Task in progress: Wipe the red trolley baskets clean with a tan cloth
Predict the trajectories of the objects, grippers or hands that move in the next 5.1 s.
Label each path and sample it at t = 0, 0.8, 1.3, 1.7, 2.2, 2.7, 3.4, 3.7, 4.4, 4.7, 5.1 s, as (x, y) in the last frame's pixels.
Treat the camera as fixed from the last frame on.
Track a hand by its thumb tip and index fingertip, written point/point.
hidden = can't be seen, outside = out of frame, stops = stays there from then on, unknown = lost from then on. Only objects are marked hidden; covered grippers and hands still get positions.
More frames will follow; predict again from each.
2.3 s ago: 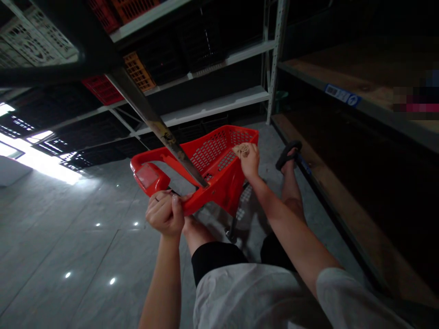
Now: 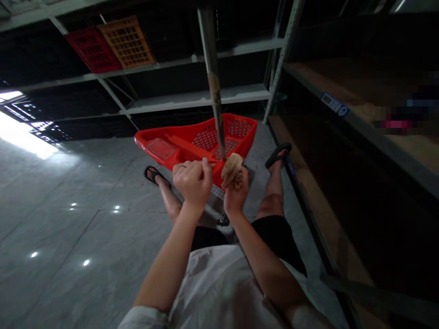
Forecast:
red plastic shopping trolley: (202, 149) (216, 148) (216, 145) (214, 144) (215, 142) (222, 148) (218, 138) (226, 143) (224, 149) (222, 141) (223, 148)
tan cloth: (233, 170) (252, 149) (268, 135) (236, 141) (228, 129) (260, 136) (244, 148) (220, 152) (209, 157) (233, 147) (202, 163)
left hand: (205, 161)/(209, 174) (208, 144)/(213, 141) (198, 144)/(199, 153) (207, 144)/(206, 152) (211, 145)/(212, 153) (210, 148)/(212, 153) (242, 158)/(237, 142) (218, 165)/(220, 149) (203, 166)/(207, 151) (233, 161)/(238, 146) (196, 170)/(202, 158)
right hand: (229, 179)/(230, 169) (248, 160)/(245, 152) (258, 149)/(253, 141) (239, 154)/(233, 142) (225, 142)/(215, 136) (255, 149)/(245, 140) (243, 165)/(251, 129) (250, 161)/(245, 138) (253, 154)/(250, 136) (246, 135)/(241, 134) (248, 143)/(239, 138)

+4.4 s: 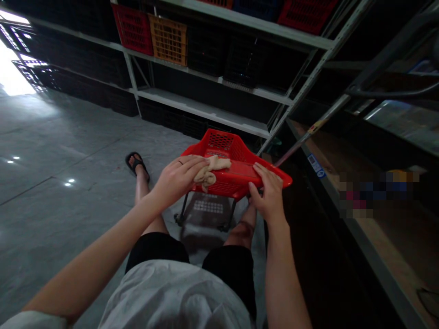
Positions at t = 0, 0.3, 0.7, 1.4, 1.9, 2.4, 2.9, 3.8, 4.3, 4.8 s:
tan cloth: (211, 170) (235, 169) (200, 172) (251, 210) (219, 183) (200, 174) (237, 177) (201, 207) (191, 174) (200, 164)
left hand: (202, 175)/(211, 164) (231, 182)/(240, 170) (193, 176)/(202, 168) (237, 212)/(248, 203) (218, 192)/(221, 181) (199, 171)/(202, 171) (240, 195)/(238, 185) (213, 202)/(213, 194) (205, 179)/(205, 167) (225, 169)/(224, 171)
right hand: (249, 182)/(251, 165) (249, 163)/(243, 160) (247, 170)/(240, 163) (262, 170)/(249, 165) (242, 181)/(237, 186) (245, 192)/(243, 188) (246, 177)/(246, 181) (244, 179)/(245, 179) (245, 182)/(245, 181) (256, 178)/(258, 178)

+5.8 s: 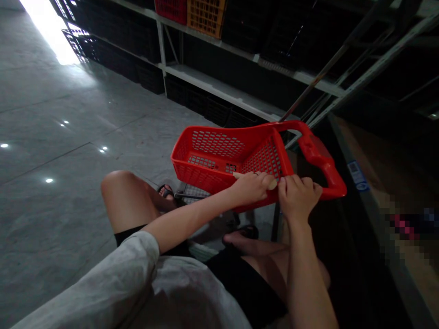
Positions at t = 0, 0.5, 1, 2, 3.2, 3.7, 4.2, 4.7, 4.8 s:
red plastic shopping trolley: (244, 164) (243, 167) (241, 164) (255, 171) (253, 169) (254, 168) (251, 164) stops
tan cloth: (255, 181) (186, 164) (276, 185) (179, 179) (196, 173) (205, 177) (211, 180) (213, 178) (228, 174)
left hand: (265, 190)/(267, 181) (182, 166)/(185, 163) (271, 187)/(270, 183) (183, 184)/(186, 175) (195, 178)/(198, 171) (202, 182)/(205, 175) (208, 183)/(211, 177) (220, 188)/(224, 182) (229, 182)/(233, 175)
right hand: (283, 180)/(283, 184) (282, 178)/(280, 183) (295, 180)/(281, 180) (215, 179)/(217, 169) (222, 180)/(217, 169) (225, 182)/(219, 166) (243, 187)/(239, 170) (257, 188)/(251, 173) (257, 188)/(251, 173)

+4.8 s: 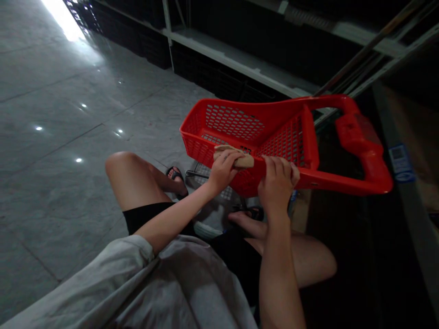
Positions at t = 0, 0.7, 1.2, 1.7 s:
tan cloth: (235, 157) (259, 161) (275, 153) (267, 177)
left hand: (235, 166)/(240, 158) (261, 174)/(269, 168) (276, 171)/(290, 164) (275, 184)/(277, 178)
right hand: (266, 174)/(261, 156) (313, 176)/(306, 166) (309, 174)/(302, 165) (308, 175)/(302, 166)

